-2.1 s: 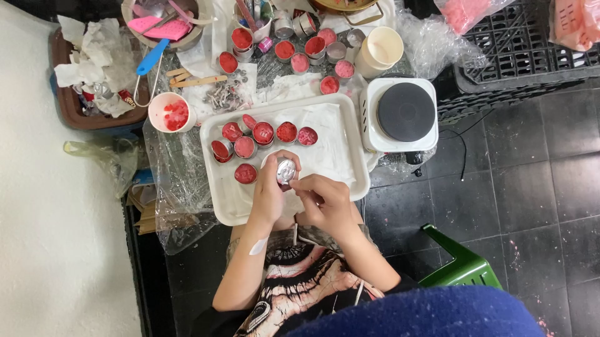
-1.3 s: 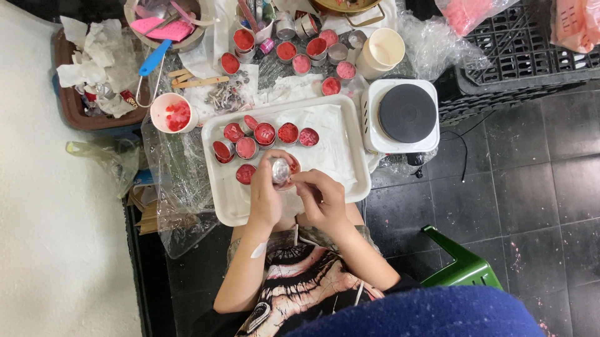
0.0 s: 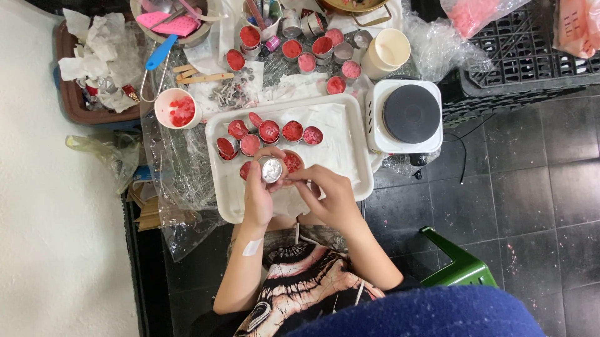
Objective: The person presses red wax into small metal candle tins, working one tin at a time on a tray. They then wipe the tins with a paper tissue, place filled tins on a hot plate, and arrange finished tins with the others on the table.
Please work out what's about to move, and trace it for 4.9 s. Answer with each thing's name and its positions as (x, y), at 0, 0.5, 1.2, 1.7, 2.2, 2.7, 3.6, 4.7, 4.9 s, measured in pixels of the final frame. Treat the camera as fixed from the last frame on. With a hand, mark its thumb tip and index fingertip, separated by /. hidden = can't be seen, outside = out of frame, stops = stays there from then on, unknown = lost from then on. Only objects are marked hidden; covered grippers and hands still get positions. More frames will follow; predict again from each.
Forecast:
small metal tin with pink wax: (272, 170) (283, 173) (266, 166) (279, 165) (291, 170) (287, 167) (288, 173) stops
thin metal pick: (293, 181) hidden hidden (306, 178) (307, 173) (307, 167) hidden (307, 171) (310, 176)
left hand: (253, 160)/(280, 158) (265, 162)/(293, 164) (273, 163)/(264, 147) (289, 173)/(275, 150) (294, 185)/(289, 157) (293, 181)/(283, 156) (295, 179)/(289, 166) (292, 179)/(283, 162) (294, 179)/(282, 161)
right hand: (298, 184)/(293, 175) (294, 188)/(292, 181) (308, 176)/(298, 165) (299, 180)/(308, 177) (297, 183)/(297, 153) (312, 173)/(306, 157) (304, 180)/(303, 173) (308, 174)/(307, 169) (300, 174)/(304, 171)

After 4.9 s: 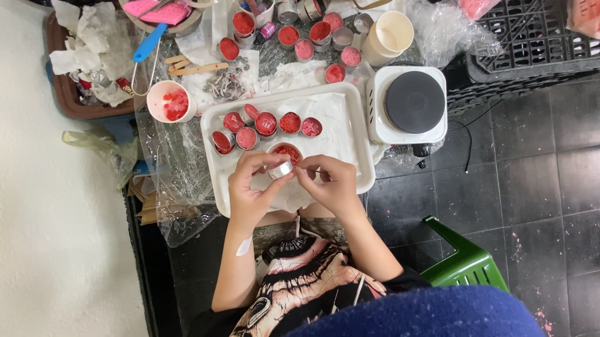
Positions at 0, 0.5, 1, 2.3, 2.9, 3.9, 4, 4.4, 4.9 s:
small metal tin with pink wax: (280, 169) (278, 167) (276, 166) (277, 167) (279, 170) (223, 141) (222, 138) (231, 133) (230, 119)
thin metal pick: (307, 170) (303, 166) (305, 169) (296, 171) (299, 169) (296, 165) (293, 165) (288, 163) (281, 161)
left hand: (291, 174)/(279, 157) (288, 176)/(279, 158) (285, 173)/(278, 158) (286, 175)/(281, 158) (286, 175)/(286, 157) (229, 153)/(221, 136) (230, 148)/(221, 131) (240, 137)/(234, 123) (237, 68)/(227, 40)
right hand: (298, 169)/(302, 165) (301, 170)/(296, 162) (297, 169)/(306, 173) (296, 172)/(293, 167) (301, 170)/(302, 163) (287, 168)/(294, 161) (286, 167)/(293, 162) (288, 167)/(285, 157) (285, 166)/(283, 158)

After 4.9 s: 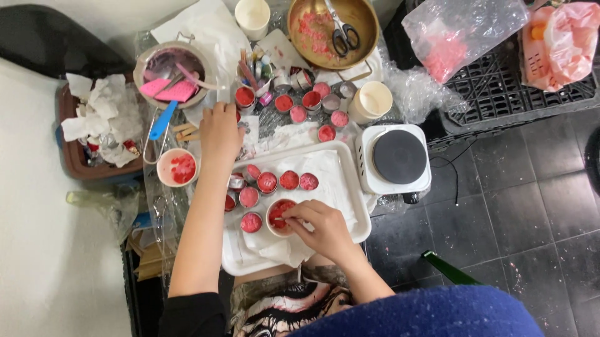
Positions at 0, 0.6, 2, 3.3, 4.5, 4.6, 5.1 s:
small metal tin with red wax: (234, 115) (272, 194) (285, 223) (286, 227) (285, 223) stops
thin metal pick: (284, 218) (302, 217) (309, 226) (301, 231) (301, 226) (301, 226) hidden
left hand: (241, 130)/(233, 108) (272, 207)/(264, 184) (278, 224)/(284, 202) (288, 236)/(286, 210) (290, 230)/(281, 208) stops
right hand: (288, 222)/(286, 215) (301, 222)/(298, 213) (293, 239)/(297, 207) (300, 231)/(297, 226) (300, 228)/(299, 222) (300, 227)/(299, 221) (302, 217)/(297, 209)

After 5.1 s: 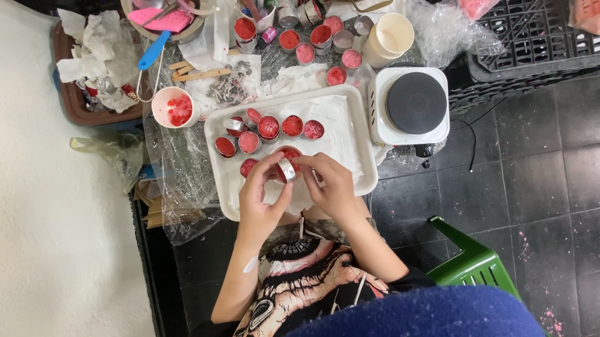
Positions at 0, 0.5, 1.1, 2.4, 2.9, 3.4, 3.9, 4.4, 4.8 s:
left hand: (292, 183)/(279, 154) (271, 181)/(270, 153) (270, 181)/(277, 156) (288, 177)/(282, 154) (292, 178)/(287, 154) (294, 185)/(294, 161) (292, 186)/(283, 154) (293, 188)/(291, 162) (289, 184)/(286, 163)
right hand: (303, 167)/(296, 158) (300, 169)/(303, 164) (303, 177)/(299, 170) (303, 176)/(298, 170) (302, 173)/(300, 168) (305, 176)/(301, 171) (305, 179)/(301, 173) (297, 182)/(295, 172) (302, 174)/(300, 165)

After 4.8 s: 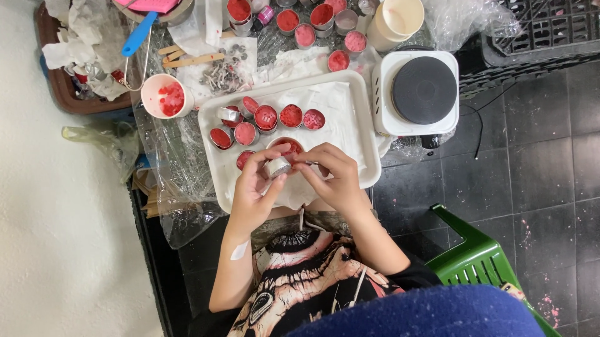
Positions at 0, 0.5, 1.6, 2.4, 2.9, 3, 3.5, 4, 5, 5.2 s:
left hand: (285, 177)/(281, 155) (270, 177)/(270, 155) (282, 171)/(272, 146) (291, 176)/(287, 157) (290, 176)/(290, 154) (290, 176)/(290, 155) (292, 176)/(297, 155) (292, 177)/(294, 160) stops
right hand: (299, 166)/(296, 156) (298, 163)/(300, 158) (302, 167)/(302, 159) (298, 171)/(294, 166) (298, 170)/(293, 165) (301, 171)/(294, 166) (306, 170)/(304, 165) (301, 173)/(297, 169) (304, 173)/(300, 167) (302, 172)/(301, 166)

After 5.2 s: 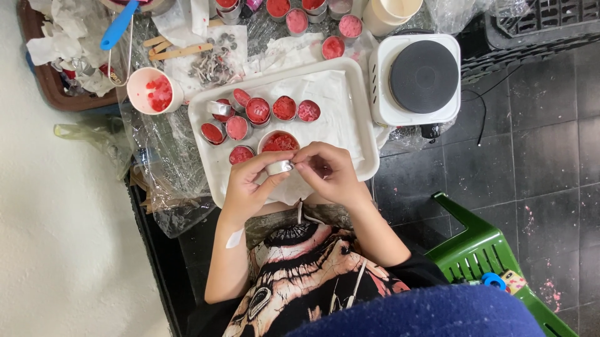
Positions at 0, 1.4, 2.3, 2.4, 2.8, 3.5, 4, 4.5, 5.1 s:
small metal tin with red wax: (278, 167) (271, 165) (273, 166) (273, 166) (275, 165) (276, 155) (282, 152) (282, 144) (281, 150)
left hand: (288, 175)/(290, 153) (281, 173)/(282, 152) (284, 173)/(283, 153) (283, 172)/(284, 153) (284, 172)/(282, 149) (284, 161)/(277, 137) (279, 159)/(271, 142) (276, 154)/(268, 137) (276, 158)/(268, 138)
right hand: (299, 166)/(298, 160) (291, 166)/(287, 164) (294, 167)/(289, 163) (295, 168)/(290, 165) (296, 166)/(295, 162) (300, 158)/(291, 146) (288, 159)/(290, 139) (289, 153)/(293, 134) (287, 155)/(296, 145)

